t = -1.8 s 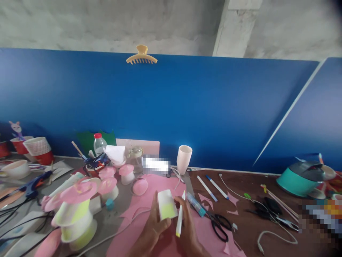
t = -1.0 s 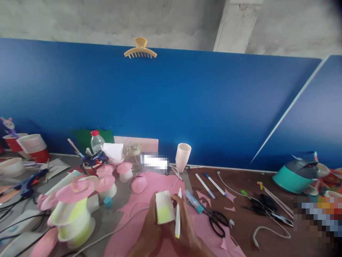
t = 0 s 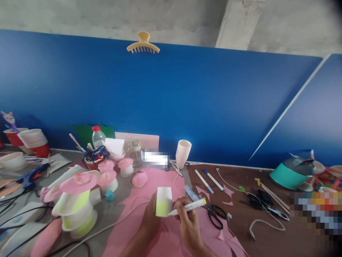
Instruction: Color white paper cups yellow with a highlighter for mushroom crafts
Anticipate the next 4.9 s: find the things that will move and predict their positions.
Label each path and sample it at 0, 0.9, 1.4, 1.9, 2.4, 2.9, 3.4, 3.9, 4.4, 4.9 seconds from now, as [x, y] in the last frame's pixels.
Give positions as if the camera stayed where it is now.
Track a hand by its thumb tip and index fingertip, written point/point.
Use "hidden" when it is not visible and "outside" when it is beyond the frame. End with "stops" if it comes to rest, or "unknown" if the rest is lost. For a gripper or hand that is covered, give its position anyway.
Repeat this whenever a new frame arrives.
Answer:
right hand: [179, 201]/[176, 212] [176, 198]/[176, 209] [175, 198]/[177, 211] [180, 194]/[178, 205] [178, 196]/[177, 209] [180, 194]/[179, 205] [176, 197]/[177, 210] [179, 194]/[180, 207] stops

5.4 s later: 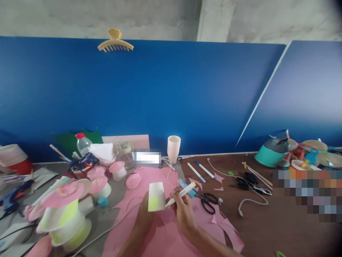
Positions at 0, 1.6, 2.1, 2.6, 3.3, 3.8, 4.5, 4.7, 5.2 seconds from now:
yellow highlighter with white barrel: [181, 193] [181, 193] [184, 200] [183, 201] [183, 203] [177, 198] [180, 194] [178, 197] [180, 194]
left hand: [160, 198]/[159, 195] [160, 198]/[157, 194] [159, 197]/[156, 193] [165, 203]/[161, 197] [156, 200]/[148, 185] [158, 201]/[150, 185] [159, 202]/[152, 185] stops
right hand: [170, 189]/[174, 200] [171, 188]/[173, 198] [175, 188]/[171, 186] unknown

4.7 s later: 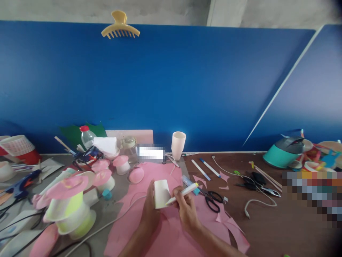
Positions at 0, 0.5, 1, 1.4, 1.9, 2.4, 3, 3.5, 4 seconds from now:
right hand: [176, 187]/[173, 199] [176, 186]/[175, 198] [177, 184]/[176, 197] [174, 190]/[173, 202] [177, 184]/[176, 196] [177, 183]/[178, 197] [177, 183]/[177, 196] [175, 185]/[176, 197] [178, 184]/[174, 182]

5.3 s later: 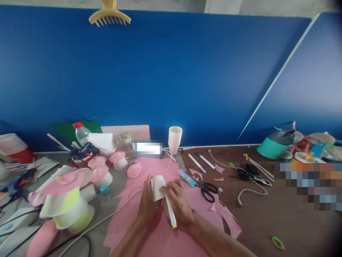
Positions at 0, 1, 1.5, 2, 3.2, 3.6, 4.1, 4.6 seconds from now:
yellow highlighter with white barrel: [170, 208] [176, 181] [174, 181] [177, 182] stops
right hand: [165, 196]/[157, 193] [166, 187]/[168, 188] [162, 188]/[166, 192] [168, 182]/[169, 188] [169, 181]/[171, 187] [166, 184]/[170, 188] [168, 185]/[171, 189] unknown

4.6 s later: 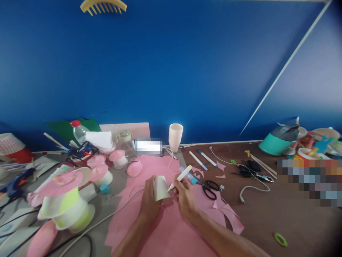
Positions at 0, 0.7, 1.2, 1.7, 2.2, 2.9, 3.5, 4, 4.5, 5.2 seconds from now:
yellow highlighter with white barrel: [179, 179] [180, 178] [181, 178] [179, 180] [180, 179] [181, 179] [185, 187] [176, 195] [172, 201] [180, 182]
left hand: [164, 192]/[157, 178] [164, 192]/[157, 178] [162, 191]/[156, 177] [164, 191]/[158, 179] [162, 190]/[157, 178] [161, 191]/[155, 177] [162, 189]/[152, 175] [159, 188]/[149, 174] [163, 190]/[150, 174] [162, 190]/[153, 176]

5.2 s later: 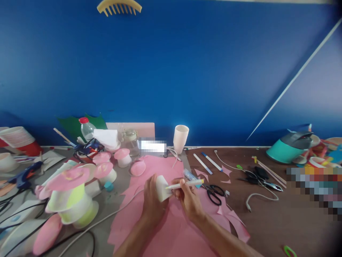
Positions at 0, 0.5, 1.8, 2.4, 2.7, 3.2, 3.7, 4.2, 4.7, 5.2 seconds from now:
right hand: [182, 179]/[172, 185] [176, 183]/[172, 196] [178, 182]/[175, 195] [179, 178]/[176, 190] [178, 181]/[176, 195] [181, 176]/[179, 192] [177, 182]/[175, 195] [179, 179]/[179, 193] [180, 177]/[179, 192] [178, 180]/[177, 195]

